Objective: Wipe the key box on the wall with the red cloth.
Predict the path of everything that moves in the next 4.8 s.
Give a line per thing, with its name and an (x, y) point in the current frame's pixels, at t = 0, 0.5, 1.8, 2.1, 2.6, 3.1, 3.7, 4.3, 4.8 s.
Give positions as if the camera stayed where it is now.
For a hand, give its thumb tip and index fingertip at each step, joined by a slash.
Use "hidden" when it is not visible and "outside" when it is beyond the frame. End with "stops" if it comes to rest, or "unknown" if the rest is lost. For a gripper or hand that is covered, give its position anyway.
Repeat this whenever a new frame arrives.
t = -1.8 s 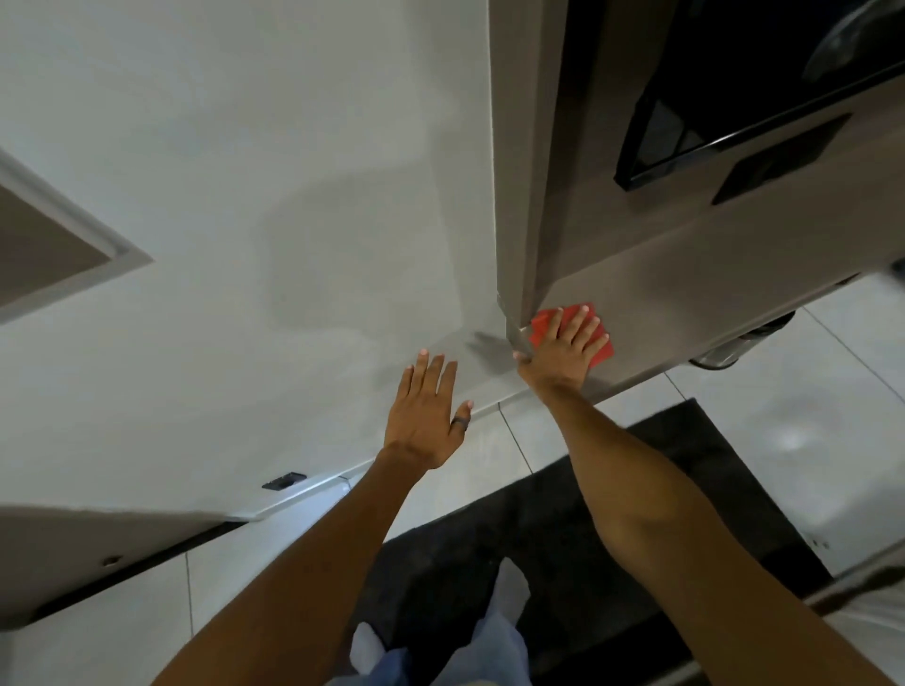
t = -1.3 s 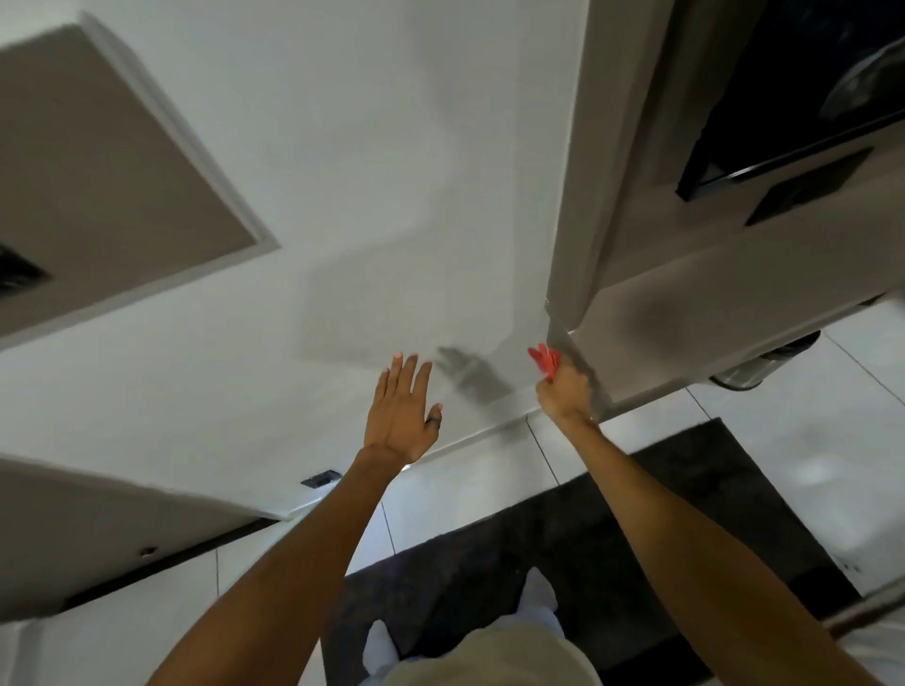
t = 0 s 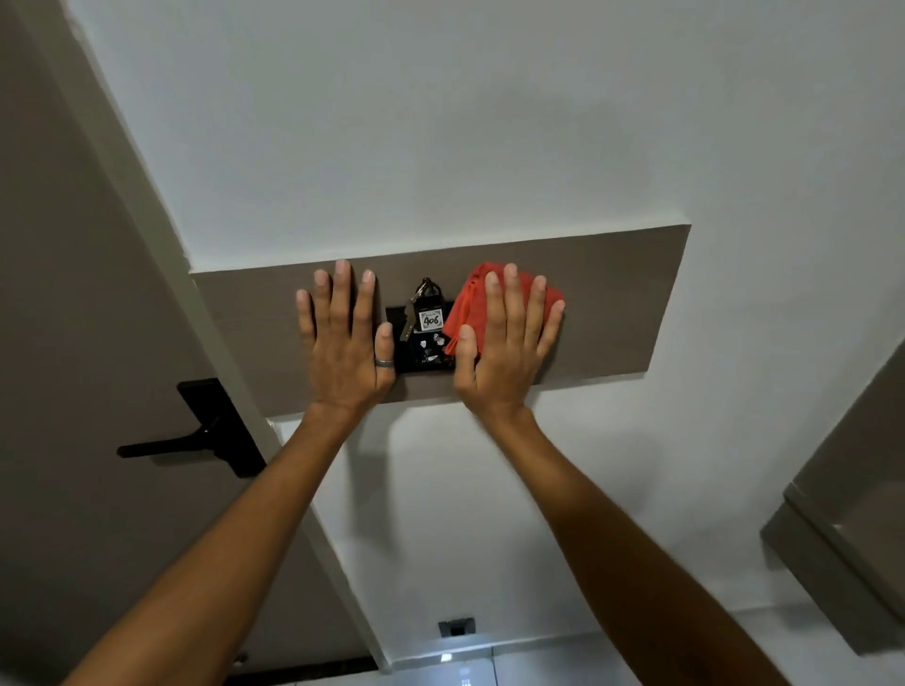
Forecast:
red cloth: (498, 308) (502, 319) (498, 321) (497, 321) (511, 315) (496, 327) (518, 312) (513, 334) (499, 329)
right hand: (473, 320)/(501, 272) (477, 336)/(471, 293) (460, 332)/(468, 289) (471, 331)/(480, 285) (478, 317)/(496, 278) (464, 331)/(466, 291) (482, 311)/(512, 278) (480, 337)/(497, 301) (467, 340)/(474, 298)

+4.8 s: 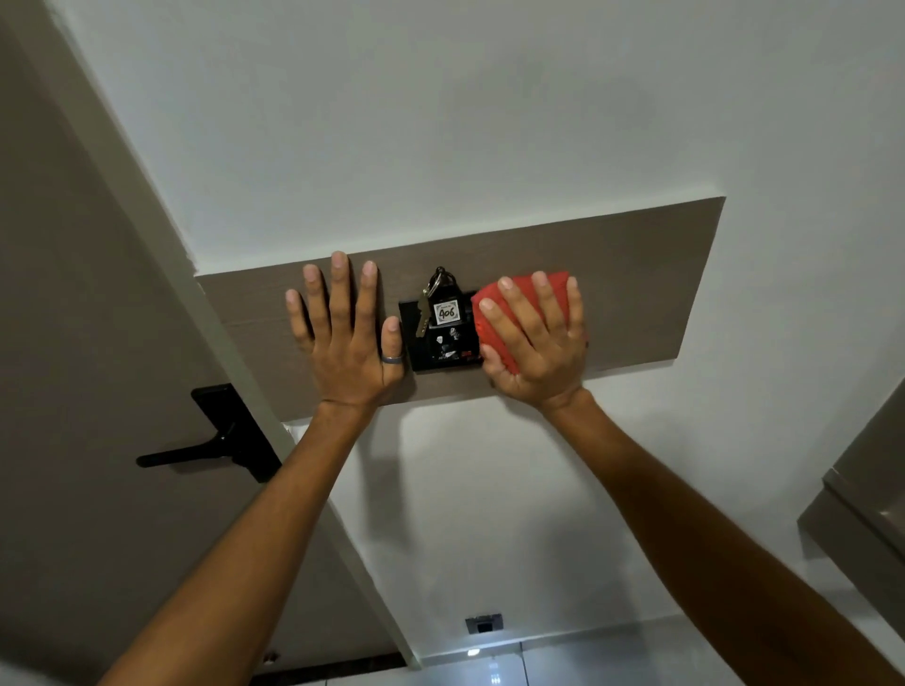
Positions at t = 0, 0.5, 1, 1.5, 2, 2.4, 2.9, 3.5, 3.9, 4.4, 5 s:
red cloth: (520, 318) (511, 327) (473, 345) (479, 358) (509, 319) (530, 325) (527, 316) (538, 334) (542, 313) (520, 311) (526, 300)
right hand: (486, 331)/(491, 287) (476, 337)/(483, 295) (425, 350)/(434, 316) (452, 376)/(443, 347) (458, 323)/(478, 277) (492, 319)/(500, 285) (487, 311)/(492, 274) (510, 334)/(516, 298) (505, 316)/(520, 272) (475, 318)/(477, 275) (479, 322)/(474, 284)

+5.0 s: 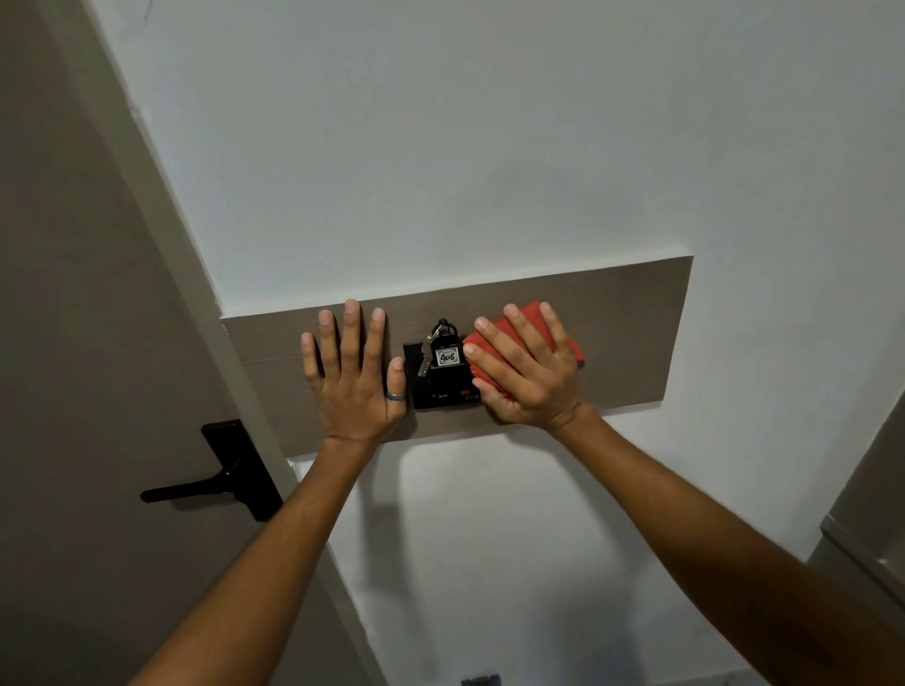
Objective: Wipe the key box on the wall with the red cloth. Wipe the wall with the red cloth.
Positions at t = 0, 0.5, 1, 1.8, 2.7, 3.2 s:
red cloth: (519, 345) (545, 341) (457, 375) (523, 345) (837, 565) outside
left hand: (386, 355)/(362, 309) (389, 356)/(363, 311) (382, 358)/(364, 308) (386, 352)/(362, 305) (760, 521)/(731, 472) (886, 567)/(840, 517)
right hand: (476, 365)/(472, 330) (526, 339)/(530, 308) (413, 396)/(408, 364) (485, 371)/(475, 334) (896, 540)/(855, 527) outside

